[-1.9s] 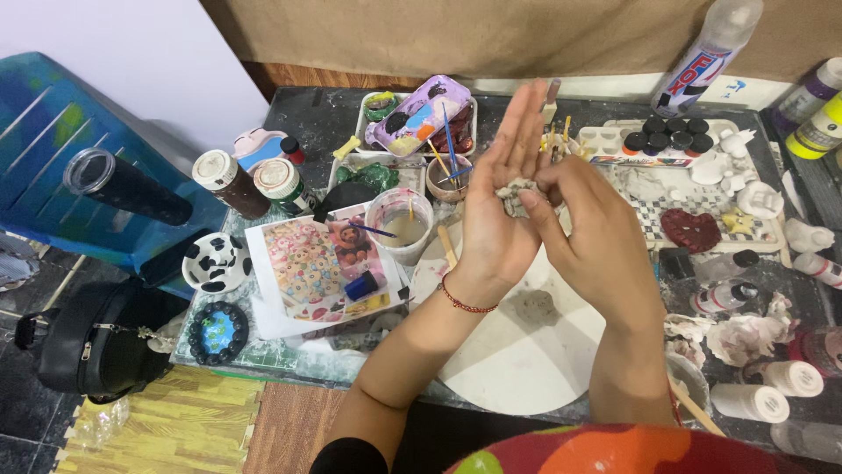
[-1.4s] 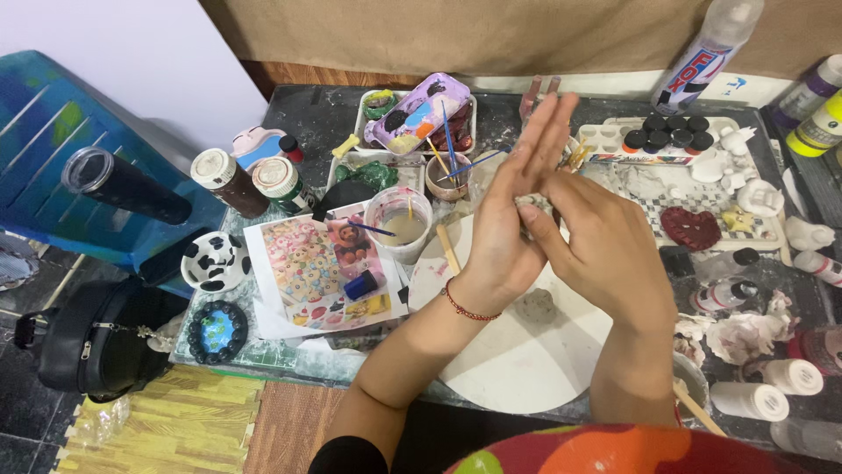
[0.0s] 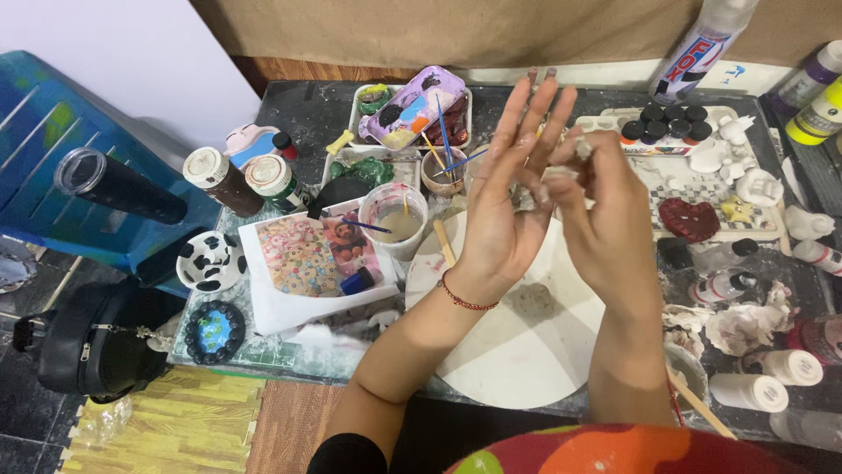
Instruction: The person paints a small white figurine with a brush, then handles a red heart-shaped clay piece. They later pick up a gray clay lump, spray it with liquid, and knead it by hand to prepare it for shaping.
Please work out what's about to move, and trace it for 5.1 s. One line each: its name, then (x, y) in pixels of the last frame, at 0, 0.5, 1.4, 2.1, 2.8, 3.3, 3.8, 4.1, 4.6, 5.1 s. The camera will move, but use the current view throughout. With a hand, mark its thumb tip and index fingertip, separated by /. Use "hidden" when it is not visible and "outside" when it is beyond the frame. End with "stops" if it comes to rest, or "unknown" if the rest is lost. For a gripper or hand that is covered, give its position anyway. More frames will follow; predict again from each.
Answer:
gray clay lump: (558, 182) (531, 196) (525, 207) (551, 208) (567, 180) (540, 186) (511, 188) (509, 194) (572, 184) (547, 204)
left hand: (525, 141)/(528, 78) (514, 143)/(540, 87) (504, 153)/(536, 100) (497, 151)/(559, 101) (508, 150)/(569, 104) (492, 143)/(554, 93) (482, 133)/(544, 84) (478, 130)/(542, 82) (478, 132)/(535, 80) (519, 142)/(577, 101)
right hand: (545, 170)/(564, 157) (508, 205)/(527, 183) (504, 215)/(512, 195) (550, 180)/(552, 189) (592, 152)/(573, 185) (542, 178)/(551, 165) (515, 212)/(514, 164) (516, 211)/(511, 162) (572, 183)/(568, 172) (520, 196)/(558, 183)

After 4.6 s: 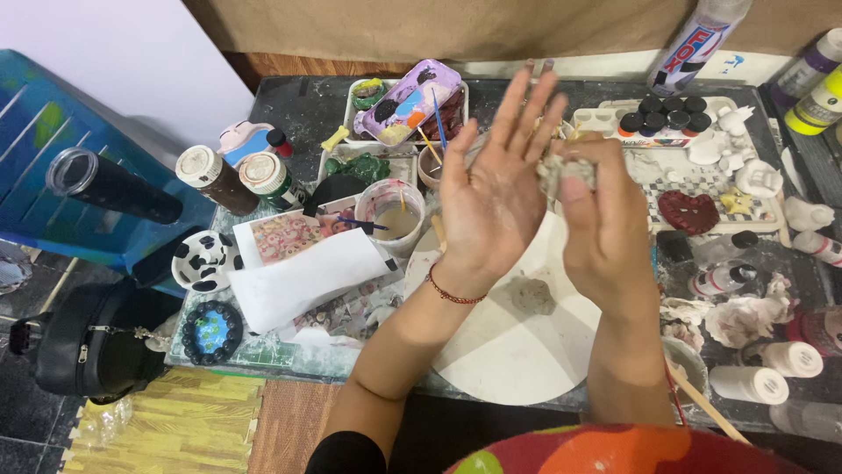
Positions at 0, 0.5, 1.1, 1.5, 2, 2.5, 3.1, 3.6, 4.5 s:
gray clay lump: (566, 175) (541, 196) (588, 156) (594, 159) (590, 172) (591, 164) (578, 167) (581, 160) (585, 169)
left hand: (471, 124)/(528, 70) (512, 134)/(570, 91) (576, 163)/(596, 169) (586, 175)/(590, 178) (562, 165)/(591, 150) (580, 168)/(585, 170) (586, 170)/(581, 160) (563, 173)/(561, 140) (505, 116)/(582, 112)
right hand: (566, 174)/(562, 163) (514, 189)/(552, 175) (598, 151)/(601, 179) (612, 161)/(603, 187) (636, 156)/(614, 192) (627, 149)/(603, 187) (618, 150)/(595, 188) (587, 154)/(594, 146) (577, 165)/(577, 155)

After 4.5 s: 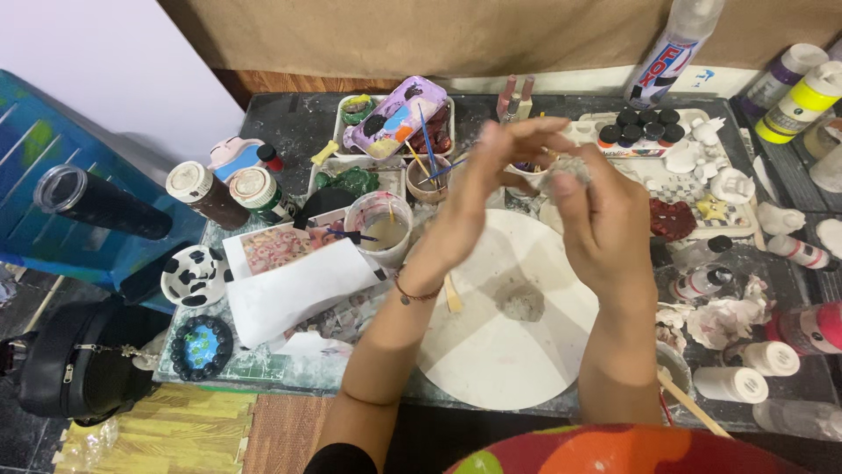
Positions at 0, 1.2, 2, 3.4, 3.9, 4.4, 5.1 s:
gray clay lump: (566, 176) (566, 162) (572, 172) (582, 179) (597, 185) (568, 172) (568, 170)
left hand: (488, 127)/(560, 123) (529, 164)/(539, 148) (572, 182)/(500, 87) (579, 231)/(587, 144) (547, 214)/(564, 132) (559, 185)/(544, 164) (549, 183)/(548, 161)
right hand: (557, 172)/(557, 163) (579, 161)/(563, 152) (604, 176)/(555, 174) (608, 171)/(573, 154) (619, 186)/(576, 191) (598, 173)/(550, 130) (627, 162)/(547, 123)

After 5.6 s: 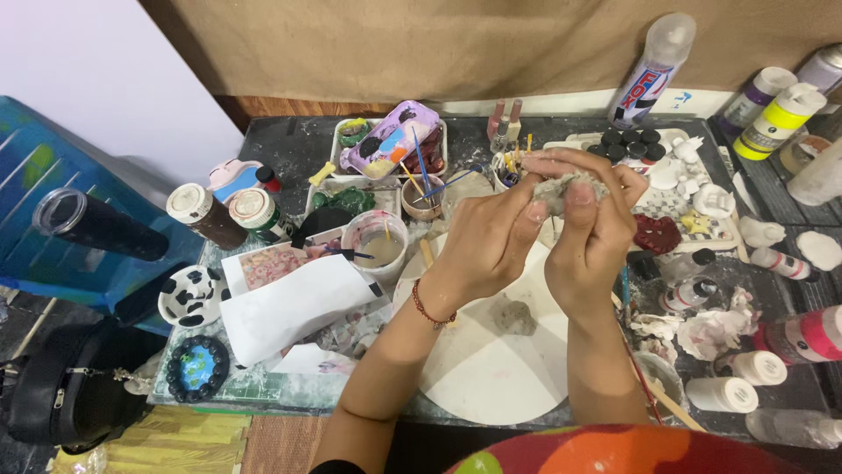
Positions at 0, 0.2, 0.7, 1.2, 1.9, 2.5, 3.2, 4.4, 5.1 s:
gray clay lump: (568, 192) (559, 184) (537, 185) (536, 175) (545, 184) (564, 193) (541, 192) (538, 200) (535, 188)
left hand: (541, 207)/(544, 178) (538, 198)/(538, 176) (555, 224)/(516, 218) (532, 188)/(515, 205) (543, 210)/(538, 188) (548, 202)/(528, 189) (532, 189)/(524, 175) (521, 207)/(533, 178) (534, 195)/(531, 166)
right hand: (577, 180)/(535, 164) (575, 197)/(555, 136) (518, 259)/(553, 121) (587, 207)/(569, 115) (554, 188)/(534, 164) (576, 183)/(568, 181) (565, 205)/(565, 176) (547, 198)/(565, 199) (586, 179)/(545, 188)

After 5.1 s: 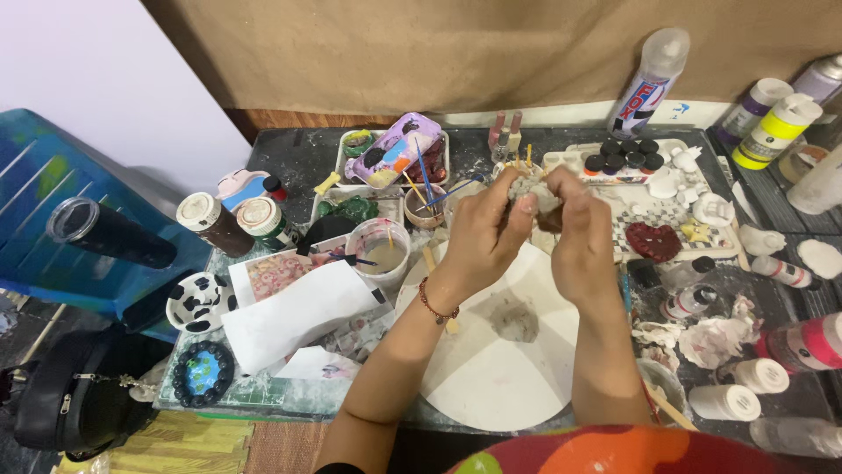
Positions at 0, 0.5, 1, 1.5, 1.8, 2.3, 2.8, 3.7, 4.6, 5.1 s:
gray clay lump: (533, 196) (545, 209) (559, 185) (559, 200) (563, 209) (554, 213) (553, 207) (533, 195) (527, 214) (562, 197)
left hand: (533, 203)/(529, 176) (543, 221)/(538, 192) (551, 209)/(539, 175) (544, 220)/(543, 220) (549, 230)/(547, 226) (548, 214)/(557, 225) (544, 213)/(539, 224) (509, 185)/(528, 213) (525, 208)/(522, 236) (559, 220)/(550, 211)
right hand: (582, 188)/(543, 196) (561, 205)/(558, 231) (591, 181)/(567, 175) (564, 213)/(542, 158) (570, 218)/(557, 194) (589, 193)/(553, 167) (592, 192)/(532, 180) (569, 186)/(508, 168) (533, 223)/(501, 196) (573, 203)/(552, 172)

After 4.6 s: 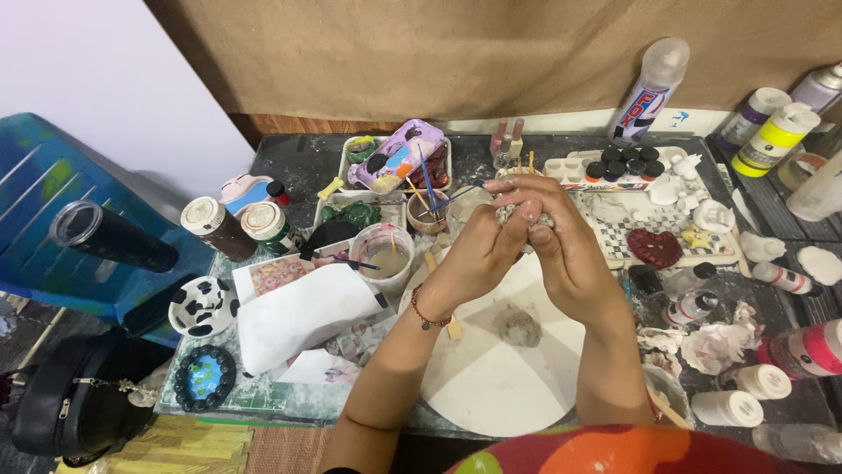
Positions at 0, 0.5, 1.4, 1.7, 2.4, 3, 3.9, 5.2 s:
gray clay lump: (529, 219) (564, 202) (582, 210) (560, 226) (673, 368) outside (711, 454) (552, 384)
small clear spray bottle: (796, 444) (796, 444) (796, 444) (796, 444) (796, 444) (832, 466) outside (626, 392)
left hand: (527, 212)/(524, 240) (561, 225)/(551, 216) (547, 221)/(574, 211) (530, 201)/(559, 228) (683, 381)/(669, 376) outside (710, 466)/(717, 425) (533, 371)/(559, 362)
right hand: (536, 227)/(504, 201) (576, 208)/(554, 177) (577, 207)/(560, 187) (545, 232)/(545, 186) (799, 397)/(801, 404) (827, 463)/outside outside (604, 416)/(673, 383)

